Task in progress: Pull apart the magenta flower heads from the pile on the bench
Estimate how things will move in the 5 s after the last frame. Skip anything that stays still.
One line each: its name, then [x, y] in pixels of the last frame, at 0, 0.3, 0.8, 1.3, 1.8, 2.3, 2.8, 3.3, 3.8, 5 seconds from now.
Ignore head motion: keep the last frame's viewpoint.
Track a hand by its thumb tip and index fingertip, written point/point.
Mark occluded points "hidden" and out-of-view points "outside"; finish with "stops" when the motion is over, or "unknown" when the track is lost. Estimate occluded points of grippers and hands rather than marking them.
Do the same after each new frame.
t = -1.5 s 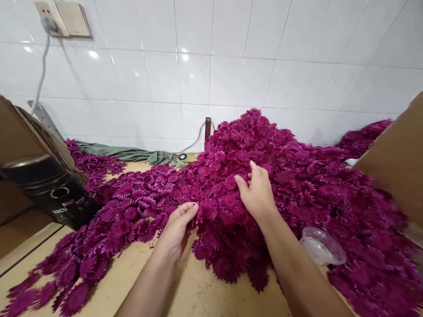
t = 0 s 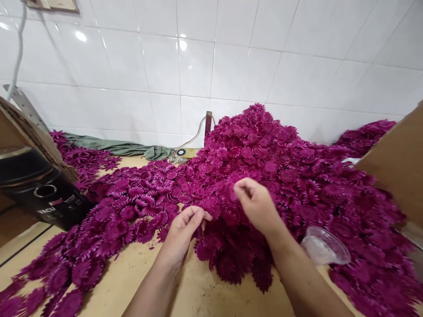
stack of magenta flower heads: [200, 222] [207, 220] [204, 218] [204, 218] [206, 223] [204, 223] [206, 215] [190, 221] [203, 219] [219, 213]
left hand: [208, 211]/[208, 219] [214, 216]/[204, 228] [216, 218]/[211, 224] [210, 216]/[209, 217] [209, 214]/[202, 233] [214, 219]/[210, 225] [206, 215]/[208, 208] [195, 209]/[191, 213] [208, 213]/[204, 213] [223, 211]/[219, 216]
right hand: [236, 187]/[235, 193] [217, 206]/[216, 215] [217, 197]/[217, 193] [213, 225]/[205, 208] [209, 226]/[205, 217] [235, 198]/[237, 193] [222, 213]/[223, 204] [211, 217]/[215, 211] [204, 212]/[211, 222] [231, 209]/[235, 226]

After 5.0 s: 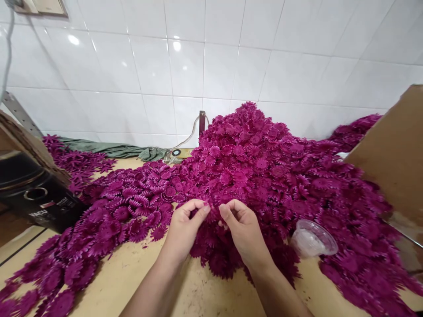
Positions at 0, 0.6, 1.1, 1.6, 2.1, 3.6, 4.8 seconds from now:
stack of magenta flower heads: [208, 210] [192, 207] [201, 185] [200, 198] [194, 211] [184, 235] [186, 229]
magenta flower head: hidden hidden hidden hidden hidden [230, 169] [190, 219]
left hand: [212, 208]/[209, 212] [205, 203]/[197, 197] [214, 180]/[209, 174] [207, 196]/[205, 196] [204, 213]/[203, 216] [196, 228]/[195, 237] [197, 229]/[191, 243]
right hand: [218, 205]/[223, 222] [247, 172]/[252, 179] [233, 170]/[237, 168] [206, 198]/[205, 192] [203, 200]/[200, 206] [232, 173]/[231, 169] [193, 212]/[194, 218]

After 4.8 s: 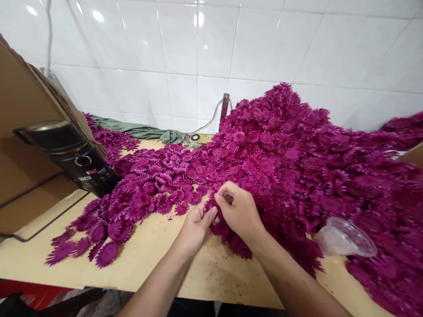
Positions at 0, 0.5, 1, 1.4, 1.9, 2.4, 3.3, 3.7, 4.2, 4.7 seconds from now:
stack of magenta flower heads: [212, 208] [212, 210] [207, 216] [206, 212] [206, 224] [214, 214] [214, 210] [218, 216] [208, 212] [217, 216]
magenta flower head: hidden hidden [251, 165] [208, 210] hidden hidden hidden hidden hidden hidden
left hand: [226, 209]/[216, 221] [218, 203]/[210, 218] [216, 210]/[206, 226] [210, 201]/[204, 218] [213, 216]/[205, 234] [219, 203]/[212, 219] [224, 208]/[219, 215] [223, 205]/[213, 221] [221, 214]/[218, 214] [223, 205]/[217, 222]
right hand: [218, 194]/[219, 199] [217, 199]/[215, 196] [261, 168]/[255, 169] [206, 214]/[204, 213] [275, 168]/[277, 167] [216, 217]/[213, 211] [240, 191]/[236, 186] [219, 214]/[217, 214] [274, 172]/[277, 161] [221, 214]/[218, 216]

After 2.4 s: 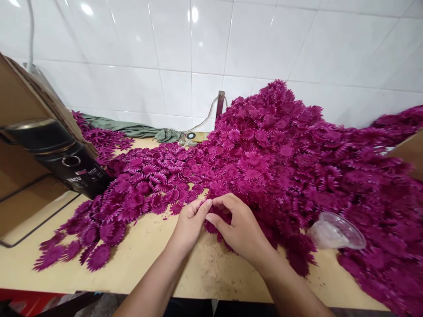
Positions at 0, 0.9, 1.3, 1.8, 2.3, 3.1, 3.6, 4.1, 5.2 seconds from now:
stack of magenta flower heads: [210, 213] [209, 209] [213, 215] [203, 211] [212, 215] [214, 216] stops
left hand: [214, 201]/[207, 218] [219, 207]/[215, 214] [218, 203]/[208, 220] [216, 213]/[214, 213] [218, 204]/[213, 221] [221, 206]/[215, 217] [227, 217]/[215, 229] [226, 211]/[221, 218] [220, 208]/[211, 226]
right hand: [211, 216]/[208, 210] [235, 189]/[231, 184] [214, 213]/[212, 212] [269, 169]/[271, 158] [216, 213]/[213, 215] [215, 215]/[213, 214] [232, 200]/[226, 205] [235, 198]/[232, 187] [240, 180]/[237, 188]

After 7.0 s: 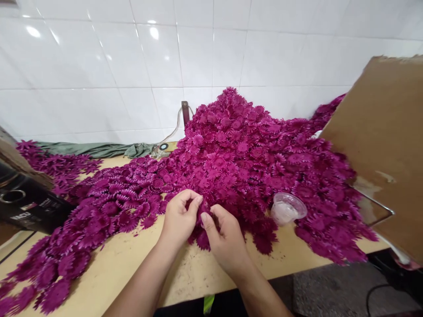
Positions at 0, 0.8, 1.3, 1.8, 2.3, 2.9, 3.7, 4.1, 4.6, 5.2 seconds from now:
stack of magenta flower heads: [203, 213] [237, 219] [232, 223] [239, 238] [264, 230] [252, 225] [257, 235] [259, 239] [252, 229] [252, 229]
left hand: [202, 199]/[202, 209] [225, 203]/[231, 202] [227, 211]/[232, 218] [208, 168]/[209, 176] [228, 177]/[235, 173] [246, 223]/[257, 219] [241, 194]/[241, 201] [216, 171]/[216, 163] [238, 223]/[244, 223] [244, 227]/[246, 223]
right hand: [206, 211]/[214, 224] [235, 217]/[237, 227] [234, 216]/[240, 234] [234, 242]/[233, 253] [257, 226]/[252, 226] [257, 217]/[250, 226] [251, 227]/[246, 231] [253, 244]/[247, 243] [254, 224]/[248, 226] [258, 219]/[248, 234]

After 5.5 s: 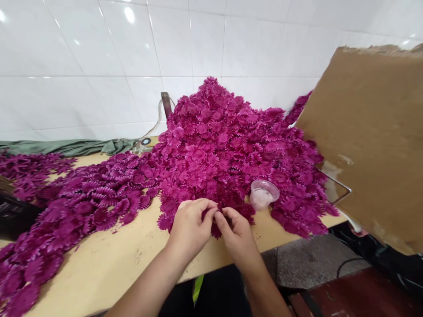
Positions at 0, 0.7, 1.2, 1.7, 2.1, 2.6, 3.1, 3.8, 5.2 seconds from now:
stack of magenta flower heads: [217, 217] [210, 218] [215, 221] [223, 221] [207, 218] [198, 219] [195, 218] [189, 212] [171, 221]
left hand: [213, 209]/[218, 212] [219, 217]/[220, 207] [197, 190]/[200, 195] [182, 183]/[189, 180] [208, 216]/[209, 218] [199, 211]/[194, 220] [198, 206]/[191, 222] [190, 207]/[185, 215] [176, 222]/[171, 234]
right hand: [216, 212]/[214, 222] [212, 218]/[209, 228] [208, 230]/[205, 233] [217, 218]/[212, 218] [208, 225]/[208, 211] [200, 221]/[202, 211] [196, 219]/[196, 217] [199, 198]/[195, 201] [209, 170]/[205, 179]

